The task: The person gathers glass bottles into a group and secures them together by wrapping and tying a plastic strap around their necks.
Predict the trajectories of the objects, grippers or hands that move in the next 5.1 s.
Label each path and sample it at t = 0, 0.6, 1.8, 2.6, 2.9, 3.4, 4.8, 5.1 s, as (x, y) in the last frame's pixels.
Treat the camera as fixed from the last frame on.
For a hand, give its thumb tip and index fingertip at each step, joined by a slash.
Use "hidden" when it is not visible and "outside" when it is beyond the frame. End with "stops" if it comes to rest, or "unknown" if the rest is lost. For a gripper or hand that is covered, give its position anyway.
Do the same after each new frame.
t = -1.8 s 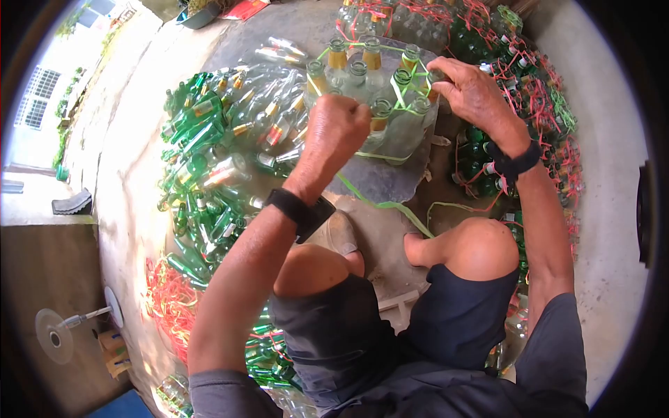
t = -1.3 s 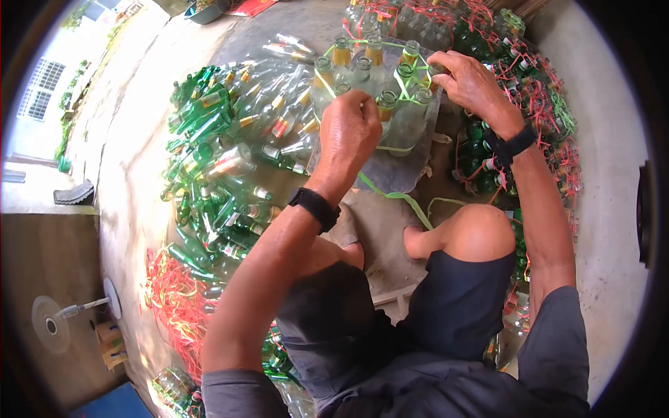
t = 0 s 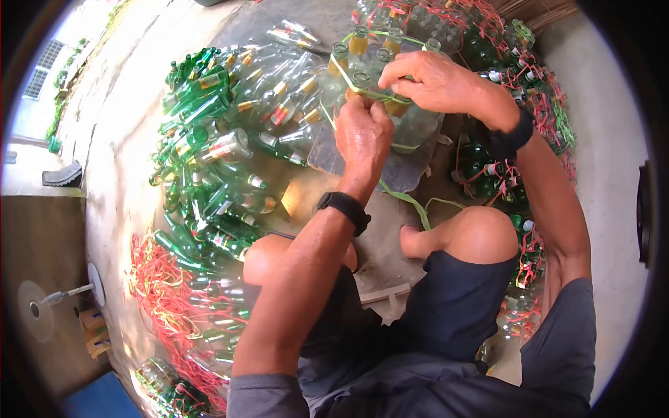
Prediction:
light green plastic strap: (376, 97) (371, 95) (387, 87) (386, 85) (385, 85) (386, 85) (384, 88) (378, 89)
right hand: (398, 80)/(389, 80) (395, 95)/(387, 101) (402, 50)/(408, 43) (388, 40)/(387, 38) (385, 39)/(383, 36) (386, 36)/(383, 36) (389, 50)/(385, 52) (393, 82)/(392, 53)

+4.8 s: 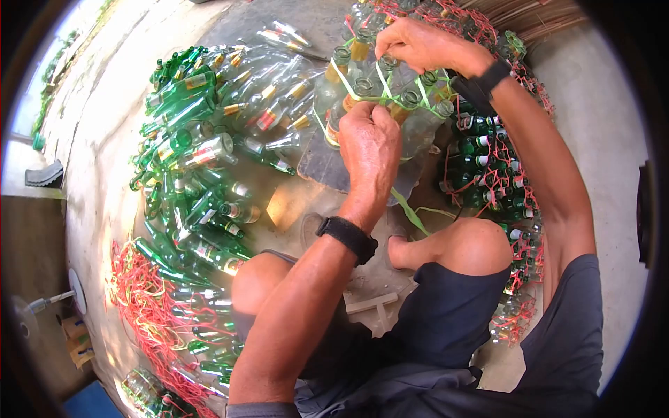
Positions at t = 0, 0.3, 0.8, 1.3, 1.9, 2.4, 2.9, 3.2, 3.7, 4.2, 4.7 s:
bundle of clear glass bottles: (380, 94) (380, 94) (383, 99) (384, 98) (384, 96) (393, 96) (389, 96) (386, 95) (391, 98) (384, 97) (394, 99)
light green plastic strap: (386, 98) (381, 100) (376, 98) (371, 99) (373, 92) (375, 88) (343, 89) (338, 91) (345, 87) (346, 86) (373, 106)
left hand: (375, 108)/(384, 114) (372, 107)/(379, 110) (367, 107)/(364, 113) (360, 109)/(356, 120) (359, 99)/(354, 105) (365, 72)/(359, 80) (355, 64)/(353, 64) (342, 74)/(341, 73) (339, 80)/(340, 78) (343, 81)/(339, 79) (371, 104)/(366, 105)
right hand: (393, 59)/(387, 61) (398, 93)/(399, 64) (394, 98)/(399, 79) (394, 95)/(399, 85) (389, 93)/(400, 87) (393, 95)/(399, 94) (391, 95)/(399, 94) (393, 97)/(399, 97) (439, 109)/(447, 89) (421, 115)/(445, 117) (443, 103)/(458, 101)

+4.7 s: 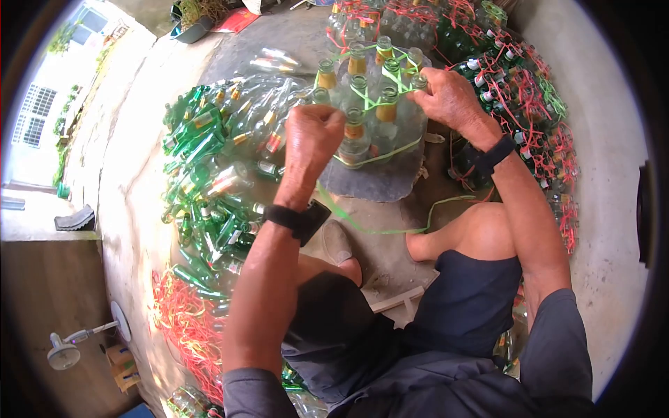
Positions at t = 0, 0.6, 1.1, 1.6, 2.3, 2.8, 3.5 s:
light green plastic strap: (343, 115) (372, 122) (368, 130) (368, 132) (357, 127) (357, 126) (361, 123)
left hand: (339, 114)/(338, 116) (372, 126)/(372, 136) (370, 136)/(368, 130) (366, 139)/(368, 134) (358, 133)/(358, 132) (354, 132)/(358, 139) (357, 128)/(362, 136)
right hand: (411, 94)/(427, 88) (416, 76)/(421, 66) (413, 77)/(422, 67) (415, 77)/(426, 71) (374, 127)/(371, 128) (373, 132)/(374, 133) (386, 98)/(383, 99)

